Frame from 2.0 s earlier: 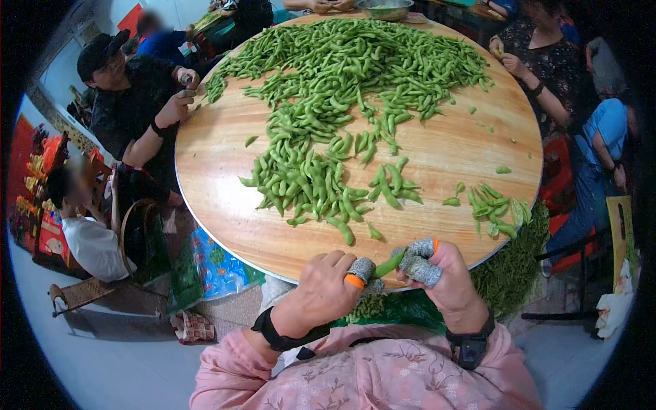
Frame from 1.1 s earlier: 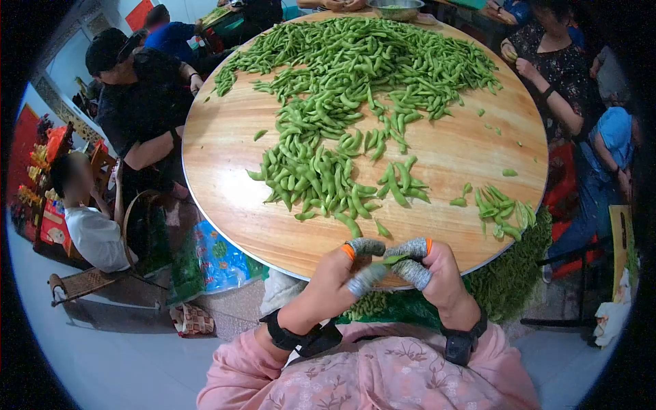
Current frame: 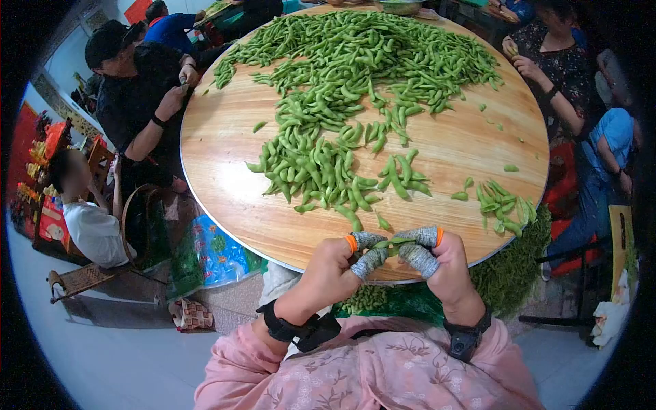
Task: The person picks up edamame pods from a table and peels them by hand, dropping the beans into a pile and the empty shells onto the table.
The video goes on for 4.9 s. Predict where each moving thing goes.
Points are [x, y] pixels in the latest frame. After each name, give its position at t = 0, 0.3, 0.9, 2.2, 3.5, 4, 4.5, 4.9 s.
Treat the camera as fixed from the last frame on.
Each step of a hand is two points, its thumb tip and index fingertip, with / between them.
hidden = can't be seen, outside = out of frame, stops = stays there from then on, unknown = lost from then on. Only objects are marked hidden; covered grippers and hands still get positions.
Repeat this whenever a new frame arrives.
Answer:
green edamame pod: [390, 243] [386, 247] [397, 242] [408, 243] [401, 250] [393, 261] [488, 213] [488, 213]
long curved edamame pod: [351, 216] [351, 216] [351, 216] [351, 216] [351, 216] [351, 216] [351, 214] [388, 240]
left hand: [378, 256]/[382, 250] [374, 251]/[378, 242] [376, 251]/[381, 244] [391, 264]/[393, 271] [379, 264]/[379, 247] [369, 265]/[375, 268] [345, 233]/[338, 229] [367, 261]/[366, 248]
right hand: [405, 248]/[398, 242] [400, 264]/[391, 252] [412, 243]/[406, 241] [398, 257]/[391, 253] unknown

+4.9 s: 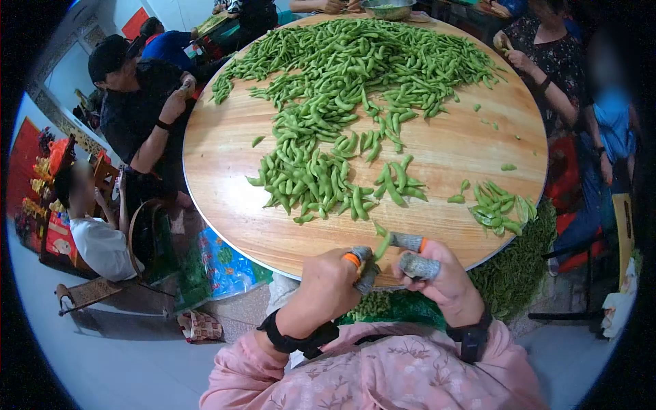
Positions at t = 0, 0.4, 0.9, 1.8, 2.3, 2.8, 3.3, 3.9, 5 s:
long curved edamame pod: [382, 247] [382, 256] [387, 255] [379, 261] [373, 258] [370, 254] [374, 262] [383, 270] hidden
left hand: [364, 269]/[362, 255] [375, 277]/[382, 264] [360, 289]/[360, 278] [371, 280]/[372, 278] [366, 274]/[367, 270] [371, 265]/[367, 264] [363, 276]/[364, 277] [364, 277]/[362, 273] [375, 238]/[362, 231]
right hand: [409, 259]/[394, 247] [398, 261]/[387, 252] [401, 269]/[393, 264] [390, 269]/[384, 265] [380, 269]/[374, 266] [379, 262]/[374, 262] [379, 276]/[374, 274] [396, 274]/[392, 271] [443, 251]/[441, 241]

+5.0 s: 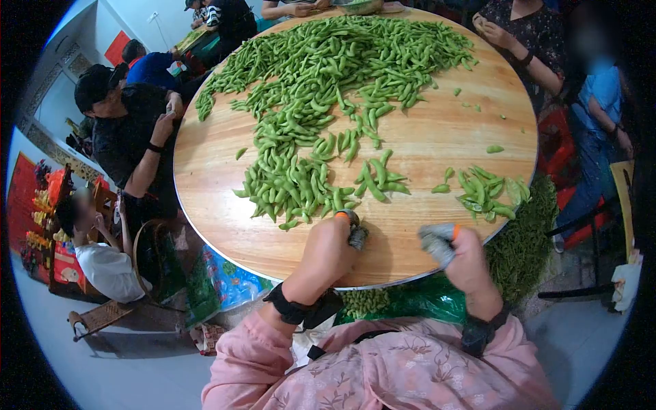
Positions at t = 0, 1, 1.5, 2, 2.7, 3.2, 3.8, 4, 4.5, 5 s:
short edamame pod: [360, 224] [366, 257] [366, 261] [363, 260] [371, 259] [505, 210] hidden hidden hidden hidden
shelled edamame bean: hidden hidden hidden hidden hidden [350, 269] [357, 273] [362, 275] [374, 281] [374, 281]
left hand: [358, 238]/[345, 232] [358, 262]/[355, 259] [365, 270]/[362, 261] [358, 276]/[359, 270] [357, 282]/[365, 258] [300, 227]/[292, 227] [348, 279]/[349, 264] [356, 289]/[361, 274] [316, 205]/[315, 203] [310, 228]/[304, 223]
right hand: [427, 245]/[424, 235] [374, 263]/[365, 261] [379, 261]/[371, 259] [374, 269]/[366, 261] [379, 266]/[375, 262] [519, 209]/[521, 192] [480, 202]/[480, 188] [467, 204]/[467, 191] [457, 222]/[457, 209] [456, 221]/[456, 209]

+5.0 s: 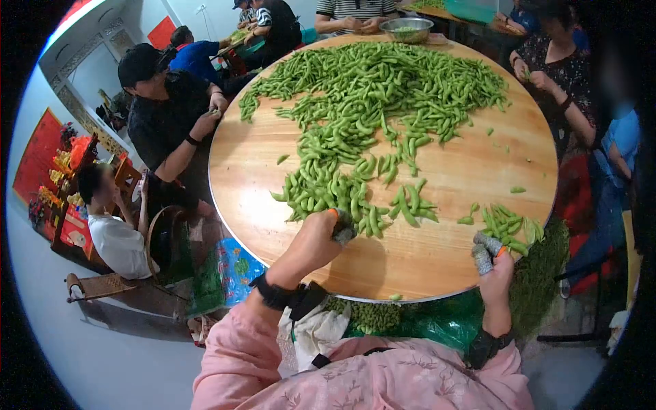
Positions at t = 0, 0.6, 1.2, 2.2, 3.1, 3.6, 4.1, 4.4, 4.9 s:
small green edamame pod: hidden hidden [356, 263] [355, 264] [367, 332] [361, 303] [379, 280] [381, 275] [460, 235]
left hand: [345, 239]/[341, 234] [344, 246]/[343, 238] [358, 287]/[362, 275] [352, 268]/[347, 258] [362, 344]/[362, 334] [356, 316]/[356, 302] [374, 295]/[374, 286] [377, 277]/[377, 280] [342, 254]/[344, 242]
right hand: [476, 251]/[477, 240] [474, 252]/[476, 240] [471, 254]/[473, 240] [398, 305]/[393, 293] [376, 328]/[377, 316] [370, 309]/[365, 304] [385, 285]/[382, 282] [390, 278]/[385, 272] [463, 239]/[461, 226]

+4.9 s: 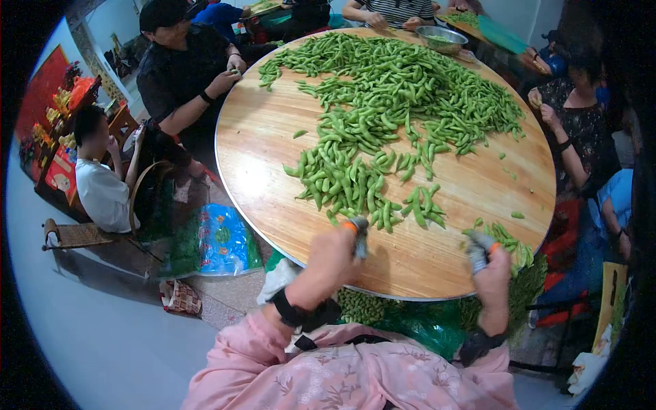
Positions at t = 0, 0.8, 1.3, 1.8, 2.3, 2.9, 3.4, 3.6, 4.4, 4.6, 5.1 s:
small plump edamame pod: hidden [351, 219] [356, 230] [400, 267] [399, 274] [403, 269] [399, 274] [394, 275] hidden hidden hidden
left hand: [355, 242]/[359, 230] [378, 299]/[386, 278] [346, 230]/[341, 225] [390, 276]/[387, 281] [389, 283]/[384, 284] [387, 282]/[386, 276] [393, 277]/[388, 281] [386, 280]/[387, 282] [381, 227]/[379, 225] [379, 254]/[378, 247] [385, 270]/[385, 256]
right hand: [471, 249]/[471, 237] [482, 266]/[484, 255] [427, 269]/[425, 257] [410, 273]/[403, 270] [409, 275]/[402, 278] [408, 274]/[403, 270] [405, 278]/[400, 273] [401, 281]/[396, 276] [439, 257]/[438, 239] [422, 250]/[415, 238] [412, 260]/[407, 249]

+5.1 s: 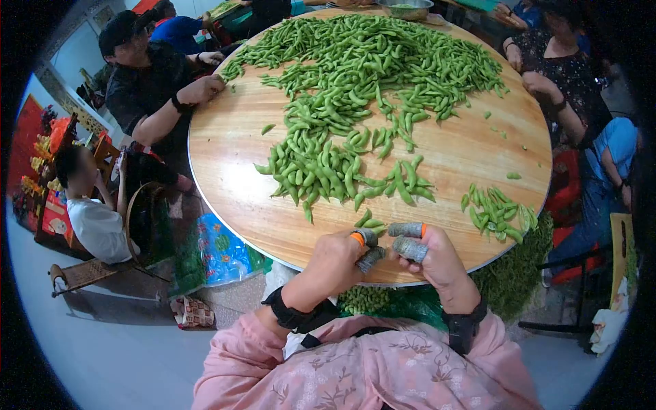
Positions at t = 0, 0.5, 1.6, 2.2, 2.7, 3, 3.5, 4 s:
bright green edamame pod: [373, 242] [371, 239] [393, 249] [394, 252] [383, 257] [389, 253] [386, 260] [399, 267]
left hand: [374, 258]/[371, 244] [368, 247]/[367, 244] [374, 275]/[375, 262] [363, 285]/[374, 262] [380, 263]/[377, 263] [380, 266]/[379, 266] [375, 264]/[374, 261] [384, 271]/[388, 261]
right hand: [400, 244]/[393, 233] [405, 252]/[398, 236] [406, 261]/[400, 261] [401, 263]/[397, 261] [393, 263]/[390, 261] [394, 264]/[392, 264] [394, 267]/[391, 264] [411, 269]/[405, 260]

